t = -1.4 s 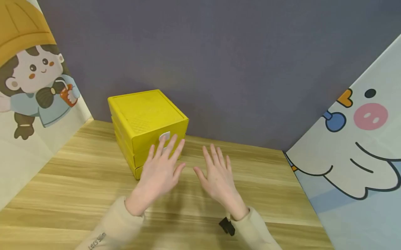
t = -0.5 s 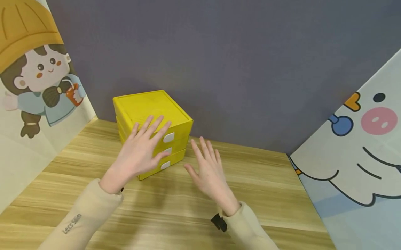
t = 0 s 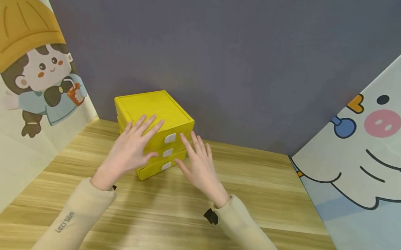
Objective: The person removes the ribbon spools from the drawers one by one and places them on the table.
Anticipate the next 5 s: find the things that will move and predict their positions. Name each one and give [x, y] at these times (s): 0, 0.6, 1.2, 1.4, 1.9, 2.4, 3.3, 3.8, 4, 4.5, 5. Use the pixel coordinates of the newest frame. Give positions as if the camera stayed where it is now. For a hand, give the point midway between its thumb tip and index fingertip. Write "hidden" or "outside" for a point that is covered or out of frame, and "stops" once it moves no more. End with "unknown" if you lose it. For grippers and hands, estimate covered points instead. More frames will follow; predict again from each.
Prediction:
yellow plastic top drawer: [165, 138] [165, 138] [165, 138] [165, 138] [166, 137] [167, 137] [170, 143] [171, 145] [172, 147] [172, 149] [173, 150]
left hand: [161, 138] [151, 141] [147, 144] stops

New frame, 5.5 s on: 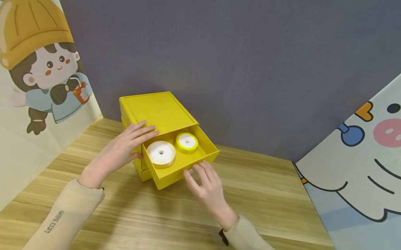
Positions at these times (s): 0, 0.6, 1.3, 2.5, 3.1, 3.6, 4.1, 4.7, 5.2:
right hand: [188, 173] [190, 178] [191, 184] [201, 176] [201, 163] [198, 148] [189, 140] [176, 140] [170, 148]

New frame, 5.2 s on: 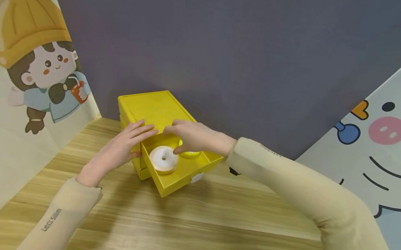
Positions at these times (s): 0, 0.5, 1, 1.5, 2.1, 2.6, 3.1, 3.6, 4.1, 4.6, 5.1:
cream ribbon spool: [164, 159] [164, 159] [163, 160] [162, 160] [163, 160] [171, 158] [191, 144] [220, 136] [241, 136] [244, 139] [244, 146]
right hand: [169, 146] [163, 158] [158, 165] [156, 165] [159, 166] [167, 161] [189, 147] [219, 137] [239, 137] [243, 141] [243, 147]

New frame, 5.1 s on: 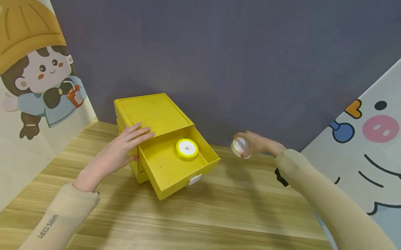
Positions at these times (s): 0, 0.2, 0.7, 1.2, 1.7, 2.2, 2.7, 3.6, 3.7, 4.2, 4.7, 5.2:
cream ribbon spool: [241, 147] [241, 148] [240, 154] [238, 162] [237, 167] [235, 172] stops
right hand: [240, 147] [240, 148] [238, 155] [236, 163] [234, 168] [233, 173] [233, 176] [235, 171] [236, 170] [238, 159] [236, 149] [229, 139]

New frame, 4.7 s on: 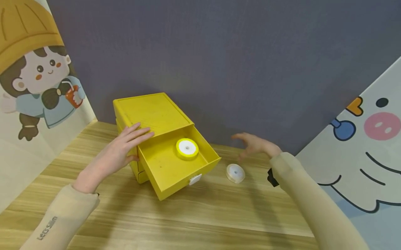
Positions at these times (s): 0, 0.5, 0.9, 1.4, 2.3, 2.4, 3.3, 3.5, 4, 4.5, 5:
yellow ribbon spool: [187, 149] [187, 149] [187, 149] [187, 149] [187, 149] [187, 149] [186, 149] [186, 149] [188, 147] [198, 134] [220, 132]
right hand: [236, 148] [229, 138] [216, 136] [201, 134] [179, 151] [179, 152] [181, 155] [181, 155] [184, 151] [194, 138] [217, 134]

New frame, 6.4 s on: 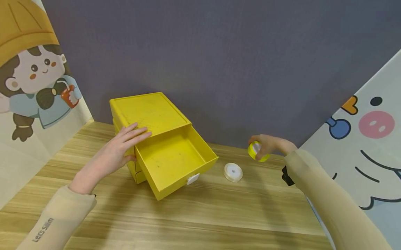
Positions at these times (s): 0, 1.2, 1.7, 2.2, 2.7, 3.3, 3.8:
yellow ribbon spool: [258, 151] [255, 170] [254, 173] [253, 175] [252, 177] stops
right hand: [255, 154] [254, 172] [252, 174] [251, 177] [250, 179] [250, 179] [251, 175]

